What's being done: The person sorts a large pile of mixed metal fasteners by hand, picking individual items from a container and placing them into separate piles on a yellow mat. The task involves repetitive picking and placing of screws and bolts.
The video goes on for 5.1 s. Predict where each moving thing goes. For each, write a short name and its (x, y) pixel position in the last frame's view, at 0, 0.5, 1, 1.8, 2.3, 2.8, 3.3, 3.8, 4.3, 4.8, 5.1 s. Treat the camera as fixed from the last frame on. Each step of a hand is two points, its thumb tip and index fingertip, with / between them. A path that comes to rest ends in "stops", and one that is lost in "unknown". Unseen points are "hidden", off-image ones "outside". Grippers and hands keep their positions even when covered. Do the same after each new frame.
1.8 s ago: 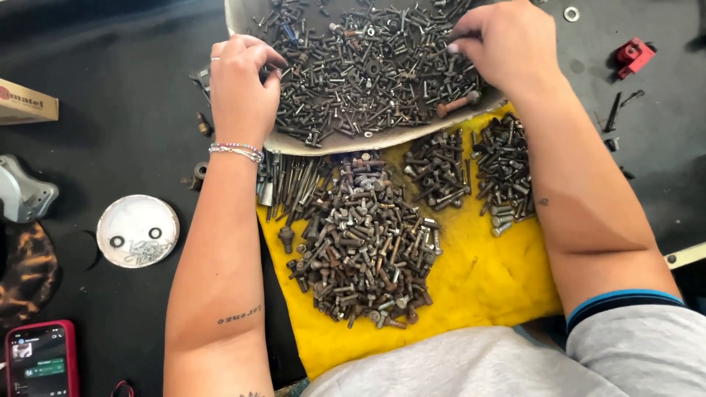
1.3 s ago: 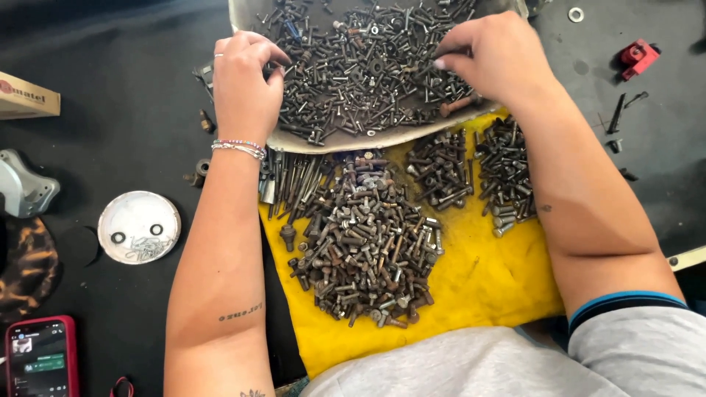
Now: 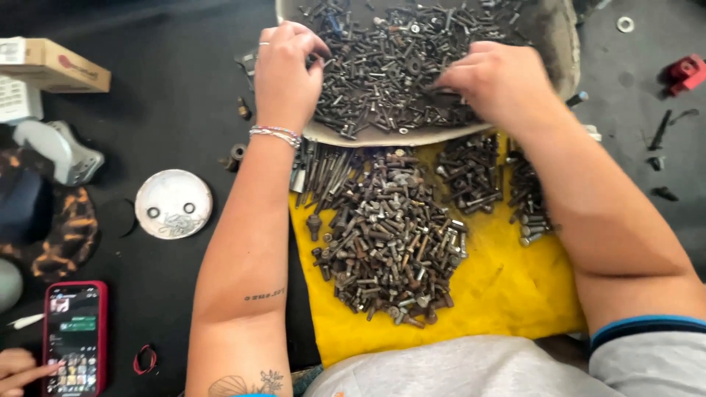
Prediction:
long dark screw: (439, 87) (439, 62) (440, 67) (447, 66) stops
short rusty bolt: (313, 58) (312, 45) (310, 31) hidden hidden hidden hidden hidden hidden (405, 170) (403, 174)
left hand: (314, 61)/(327, 56) (296, 52)/(321, 23) (293, 49)/(316, 16) (293, 46)/(316, 16) (312, 54)/(325, 37) outside/(326, 1) outside/(336, 0) (356, 1)/outside (401, 164)/(417, 135) (394, 187)/(428, 166) (389, 186)/(425, 172)
right hand: (457, 79)/(441, 84) (451, 60)/(445, 60) (443, 66)/(442, 65) (442, 70)/(440, 66) (442, 71)/(439, 65) (447, 70)/(441, 65) (446, 71)/(440, 66) stops

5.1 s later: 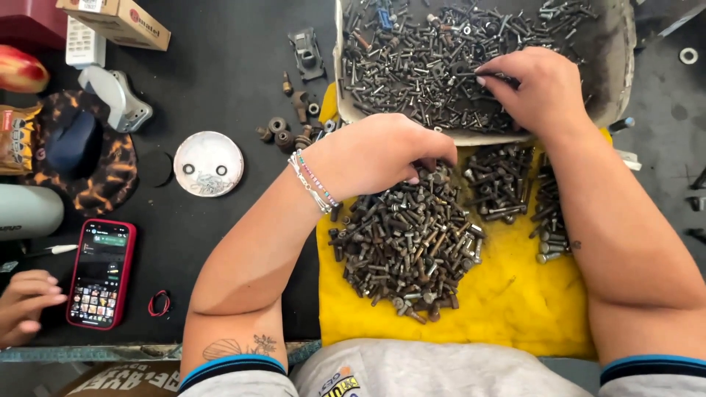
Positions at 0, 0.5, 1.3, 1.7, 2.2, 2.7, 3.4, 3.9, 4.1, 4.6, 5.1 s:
left hand: (412, 174)/(450, 166) (406, 144)/(440, 120) (343, 42)/(336, 0) (337, 41)/(335, 2) (338, 40)/(337, 3) (339, 40)/(337, 2) (382, 17)/(377, 3) outside outside outside (441, 162)/(437, 146)

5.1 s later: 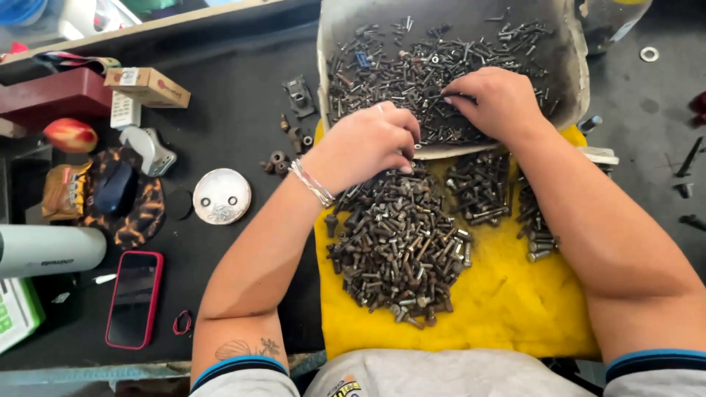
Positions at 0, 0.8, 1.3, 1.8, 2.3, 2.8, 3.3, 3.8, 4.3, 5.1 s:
small dark bolt: hidden hidden hidden hidden hidden hidden (403, 56) (407, 161) (409, 162) hidden
left hand: (411, 171)/(406, 157) (356, 32)/(361, 34) (347, 30)/(356, 36) (375, 35)/(373, 36) (364, 30)/(369, 39) (378, 29)/(378, 28) (410, 58)/(396, 57) (409, 167)/(407, 162) (406, 163)/(411, 159) (376, 39)/(382, 45)

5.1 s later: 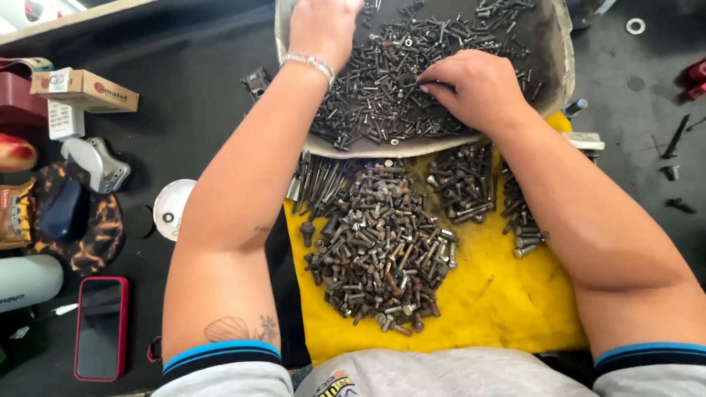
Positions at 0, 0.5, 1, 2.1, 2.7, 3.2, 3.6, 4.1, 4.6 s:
small dark bolt: hidden hidden hidden hidden (399, 118) (387, 168) (398, 165) hidden hidden

